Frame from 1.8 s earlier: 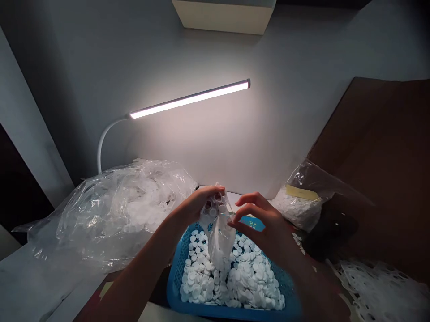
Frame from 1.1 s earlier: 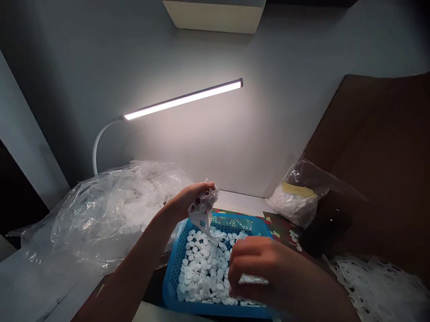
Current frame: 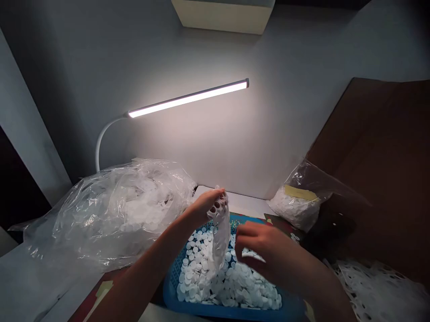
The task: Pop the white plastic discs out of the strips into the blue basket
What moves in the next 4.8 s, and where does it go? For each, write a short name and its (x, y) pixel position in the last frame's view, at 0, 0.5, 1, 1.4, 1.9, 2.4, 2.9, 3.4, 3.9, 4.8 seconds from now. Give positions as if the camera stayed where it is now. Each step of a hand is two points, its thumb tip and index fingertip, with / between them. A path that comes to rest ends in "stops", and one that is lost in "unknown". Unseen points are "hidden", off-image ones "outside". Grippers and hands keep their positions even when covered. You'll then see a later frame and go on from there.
white perforated plastic strip: (220, 225) (215, 217) (221, 221) (207, 212) (217, 218) (208, 210) (218, 220) (215, 219) (205, 216) (240, 232)
left hand: (228, 189)/(223, 200) (227, 187)/(220, 199) (236, 201)/(229, 208) (219, 184)/(212, 189) (234, 195)/(225, 202) (217, 181)/(209, 187) (229, 190)/(223, 199) (221, 184)/(215, 191) (218, 184)/(212, 192) (231, 192)/(232, 175)
right hand: (243, 253)/(242, 260) (235, 233)/(227, 224) (233, 226)/(232, 230) (230, 247)/(229, 252) (226, 226)/(222, 222) (223, 274)/(222, 281) (230, 221)/(225, 216) (235, 259)/(233, 264) (231, 240)/(231, 243) (231, 218)/(235, 214)

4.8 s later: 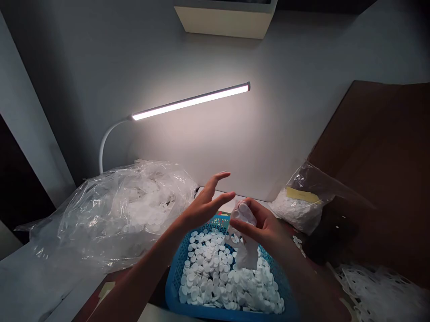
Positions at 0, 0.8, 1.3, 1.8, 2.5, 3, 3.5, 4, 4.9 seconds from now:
white perforated plastic strip: (243, 234) (234, 231) (222, 239) (219, 237) (213, 240) (218, 232) (223, 225) (212, 213) (221, 236)
left hand: (234, 194)/(235, 177) (239, 199)/(242, 224) (241, 199)/(230, 221) (242, 201)/(233, 226) (242, 204)/(236, 229) (241, 202)/(235, 218) (237, 195)/(233, 209) (227, 186)/(219, 199) (242, 198)/(234, 218)
right hand: (234, 220)/(237, 216) (239, 209)/(237, 209) (242, 212)/(248, 227) (237, 217)/(238, 230) (236, 221)/(224, 217) (237, 221)/(224, 218) (241, 223)/(237, 235) (235, 219)/(233, 220) (239, 213)/(236, 209)

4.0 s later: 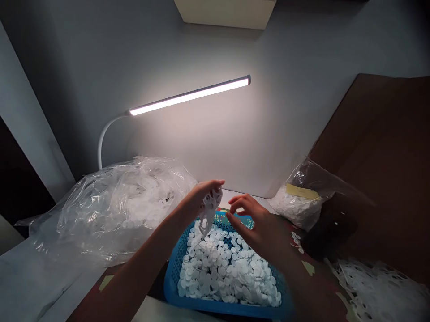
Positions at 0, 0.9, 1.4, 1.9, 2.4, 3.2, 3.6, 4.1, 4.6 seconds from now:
white perforated plastic strip: (210, 209) (218, 232) (214, 219) (209, 207) (219, 233) (219, 234) (217, 219) (207, 204) (214, 217)
left hand: (225, 182)/(217, 195) (240, 194)/(231, 214) (224, 182)/(220, 195) (216, 176)/(212, 186) (235, 192)/(227, 210) (241, 197)/(233, 219) (234, 186)/(229, 205) (213, 175)/(210, 185) (220, 178)/(220, 190)
right hand: (232, 215)/(231, 216) (236, 209)/(234, 205) (233, 212)/(236, 215) (228, 261)/(232, 260) (234, 217)/(230, 209) (235, 220)/(232, 221) (234, 215)/(232, 210) (220, 269)/(218, 274) (231, 216)/(224, 208)

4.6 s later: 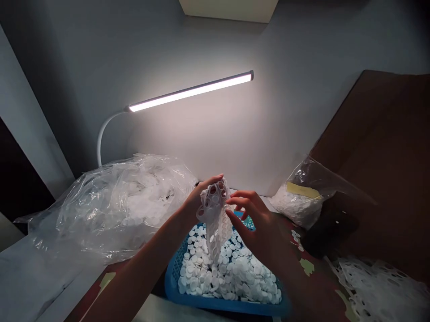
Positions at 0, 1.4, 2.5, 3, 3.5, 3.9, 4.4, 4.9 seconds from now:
white perforated plastic strip: (215, 216) (200, 191) (219, 209) (213, 206) (211, 208) stops
left hand: (222, 176)/(221, 188) (208, 170)/(204, 179) (227, 180)/(225, 198) (220, 177)/(214, 189) (217, 177)/(212, 189) stops
right hand: (233, 214)/(226, 206) (223, 255)/(221, 256) (224, 226)/(219, 223) (225, 227)/(222, 233) (225, 232)/(220, 239) (223, 231)/(218, 237) (226, 235)/(217, 243) (225, 238)/(217, 246)

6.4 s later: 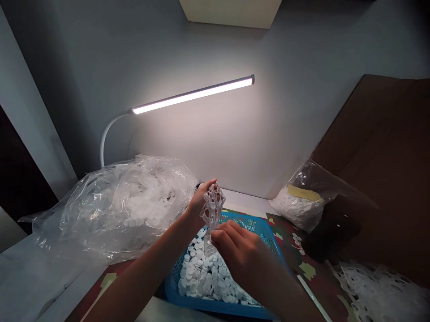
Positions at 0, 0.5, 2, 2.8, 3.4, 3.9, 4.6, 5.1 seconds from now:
white perforated plastic strip: (212, 213) (212, 213) (213, 224) (225, 227) (225, 234) (227, 240) (228, 244) (227, 245)
left hand: (219, 180)/(212, 192) (218, 180)/(212, 192) (228, 184)/(222, 198) (253, 214)/(239, 207) (246, 201)/(231, 213) (249, 201)/(240, 216) (251, 200)/(248, 217) (250, 199)/(248, 218)
right hand: (225, 241)/(218, 251) (224, 242)/(218, 252) (221, 242)/(216, 245) (241, 216)/(241, 216) (245, 211)/(245, 211) (248, 217)/(251, 216) (251, 216)/(257, 219) (250, 216)/(258, 219)

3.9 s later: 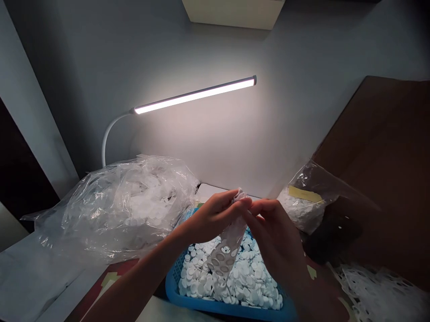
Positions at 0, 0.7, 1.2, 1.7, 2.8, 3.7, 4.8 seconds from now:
white perforated plastic strip: (229, 241) (230, 245) (229, 245) (229, 247) (225, 247) (222, 245) (226, 252)
left hand: (251, 201)/(242, 217) (253, 201)/(249, 218) (252, 200)/(250, 218) (252, 202)/(253, 221) (245, 195)/(246, 217) (251, 204)/(247, 219) (259, 214)/(250, 228)
right hand: (250, 217)/(253, 217) (253, 217)/(258, 220) (252, 216)/(259, 220) (256, 220)/(264, 225) (271, 226)/(280, 233) (250, 217)/(256, 223) (257, 221)/(260, 223)

